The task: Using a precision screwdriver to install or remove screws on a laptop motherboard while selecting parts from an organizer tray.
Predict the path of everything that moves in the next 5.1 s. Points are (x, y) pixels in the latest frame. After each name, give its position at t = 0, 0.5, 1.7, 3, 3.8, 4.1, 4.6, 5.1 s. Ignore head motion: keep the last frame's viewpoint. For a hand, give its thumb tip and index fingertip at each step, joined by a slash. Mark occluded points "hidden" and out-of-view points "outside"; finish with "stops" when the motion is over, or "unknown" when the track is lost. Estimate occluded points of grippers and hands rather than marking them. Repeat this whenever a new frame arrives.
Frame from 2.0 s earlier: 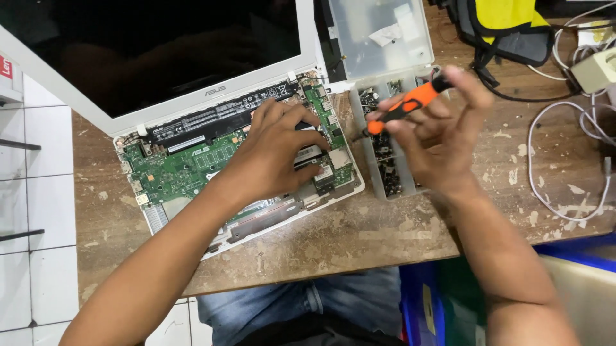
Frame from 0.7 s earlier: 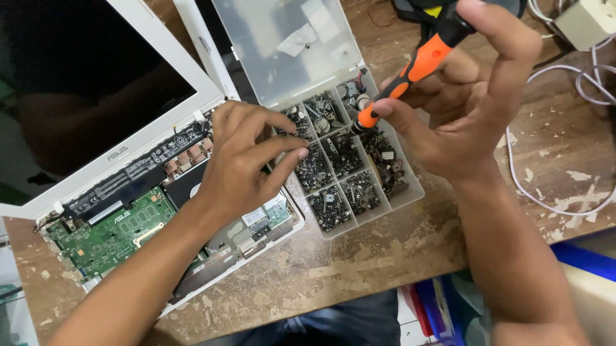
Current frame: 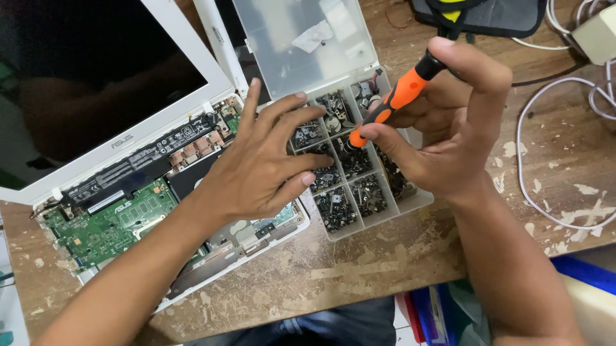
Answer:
orange and black precision screwdriver: (397, 100) (402, 101) (398, 113) (387, 121) (407, 109) (420, 107) (401, 118) (378, 129)
left hand: (311, 178)/(328, 164) (310, 183)/(323, 150) (331, 202)/(324, 148) (303, 200)/(302, 174) (321, 228)/(319, 191) (323, 223)/(326, 165) (356, 222)/(364, 155) (361, 214)/(358, 160)
right hand: (365, 127)/(441, 54) (370, 124)/(453, 55) (365, 133)/(449, 88) (360, 140)/(432, 110) (376, 132)/(457, 83) (388, 124)/(478, 80) (379, 143)/(409, 91) (370, 154)/(374, 108)

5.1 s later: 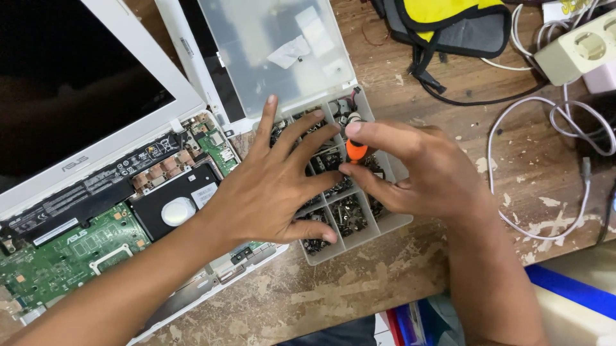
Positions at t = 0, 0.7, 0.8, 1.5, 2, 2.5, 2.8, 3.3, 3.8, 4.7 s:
orange and black precision screwdriver: (356, 150) (409, 108) (414, 104) (411, 104) (398, 110) (404, 112) (408, 113) (405, 114) (408, 116) (387, 139)
left hand: (341, 241)/(336, 180) (344, 193)/(337, 164) (348, 194)/(339, 169) (347, 201)/(335, 177) (341, 192)/(327, 184) (334, 189)/(326, 187) (337, 188)/(331, 184) (339, 190)/(332, 171) (336, 184)/(329, 174) (312, 190)/(303, 188)
right hand: (349, 174)/(352, 130) (387, 122)/(459, 66) (392, 114)/(471, 51) (389, 111)/(467, 51) (377, 121)/(452, 56) (378, 125)/(455, 58) (381, 129)/(461, 59) (381, 127)/(464, 61) (386, 131)/(475, 67) (367, 148)/(458, 112)

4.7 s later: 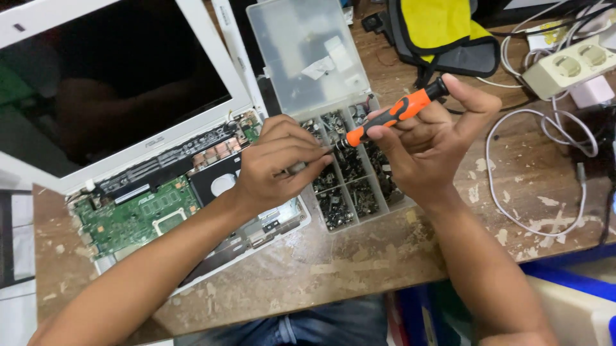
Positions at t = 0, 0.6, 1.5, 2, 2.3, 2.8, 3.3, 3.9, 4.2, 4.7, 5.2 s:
orange and black precision screwdriver: (390, 115) (283, 150) (283, 179) (286, 182) (283, 189) (281, 198) (275, 200) (275, 198) (277, 193) (285, 197) (293, 184)
left hand: (333, 160)/(326, 158) (264, 209)/(261, 166) (257, 217)/(263, 182) (258, 219)/(274, 202) (259, 220)/(275, 202) (261, 220)/(276, 203) (260, 221)/(276, 202) (261, 222)/(275, 204) (262, 222)/(275, 203) (261, 220)/(270, 206) (261, 221)/(270, 208)
right hand: (376, 125)/(437, 91) (281, 164)/(293, 134) (284, 192)/(290, 168) (286, 196)/(287, 170) (287, 205)/(283, 183) (282, 214)/(278, 195) (286, 212)/(272, 193) (279, 219)/(274, 195) (276, 218)/(277, 190) (279, 208)/(287, 185) (283, 198)/(296, 173)

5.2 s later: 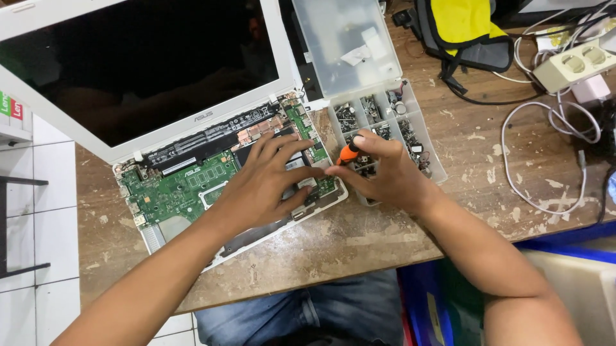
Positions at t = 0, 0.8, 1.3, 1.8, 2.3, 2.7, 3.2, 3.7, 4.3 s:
orange and black precision screwdriver: (347, 154) (346, 156) (343, 166) (340, 167) (343, 160) (418, 98) (441, 80) (453, 80) (430, 88)
left hand: (310, 191)/(316, 180) (310, 190)/(318, 178) (310, 190)/(318, 179) (311, 190)/(319, 179) (313, 188)/(319, 178) (313, 190)/(326, 173) (313, 186)/(326, 167) (314, 187)/(324, 154) (352, 135)/(372, 125)
right hand: (333, 169)/(355, 141) (330, 176)/(352, 141) (333, 182)/(352, 155) (327, 180)/(337, 162) (329, 177)/(346, 150) (400, 114)/(456, 66) (420, 99)/(461, 42) (430, 98)/(468, 46) (410, 110)/(443, 58)

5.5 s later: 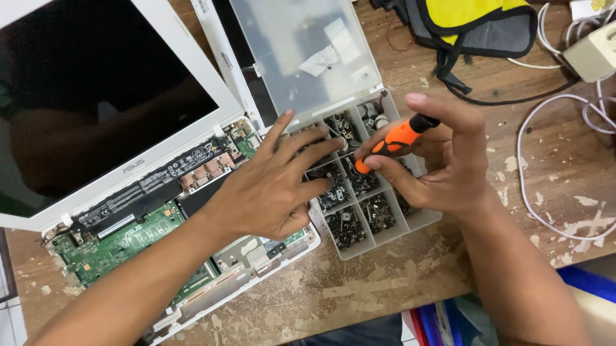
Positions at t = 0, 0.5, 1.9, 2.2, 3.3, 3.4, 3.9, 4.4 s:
orange and black precision screwdriver: (393, 143) (395, 144) (358, 163) (339, 180) (401, 114) stops
left hand: (309, 204)/(321, 193) (307, 206)/(319, 198) (307, 205)/(324, 192) (306, 196)/(322, 186) (344, 197)/(342, 180) (344, 194)/(340, 181) (345, 202)/(343, 177) (340, 190)/(339, 187)
right hand: (369, 163)/(413, 106) (370, 166)/(417, 107) (346, 181)/(360, 142) (339, 184)/(339, 166) (387, 118)/(431, 55) (389, 118)/(431, 54) (393, 111)/(432, 55) (384, 110)/(421, 65)

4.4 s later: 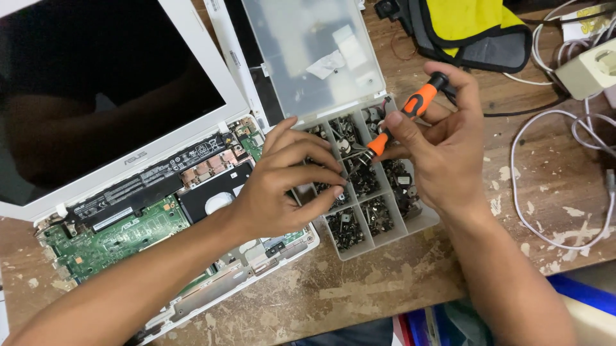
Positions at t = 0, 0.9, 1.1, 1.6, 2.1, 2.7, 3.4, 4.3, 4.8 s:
orange and black precision screwdriver: (404, 115) (403, 116) (403, 116) (409, 120) (409, 132) (314, 210) (274, 206) (265, 214) (261, 215)
left hand: (343, 191)/(342, 187) (346, 182)/(337, 174) (342, 179)/(336, 175) (338, 175)/(330, 173) (334, 175)/(326, 177) (249, 247)/(248, 221) (251, 248)/(247, 241) (252, 245)/(248, 239) (249, 242)/(242, 243)
right hand: (389, 114)/(426, 73) (384, 121)/(426, 80) (385, 120)/(427, 79) (381, 127)/(444, 81) (378, 143)/(455, 94) (300, 220)/(333, 199) (277, 218)/(278, 197) (267, 231)/(259, 217) (267, 222)/(260, 198)

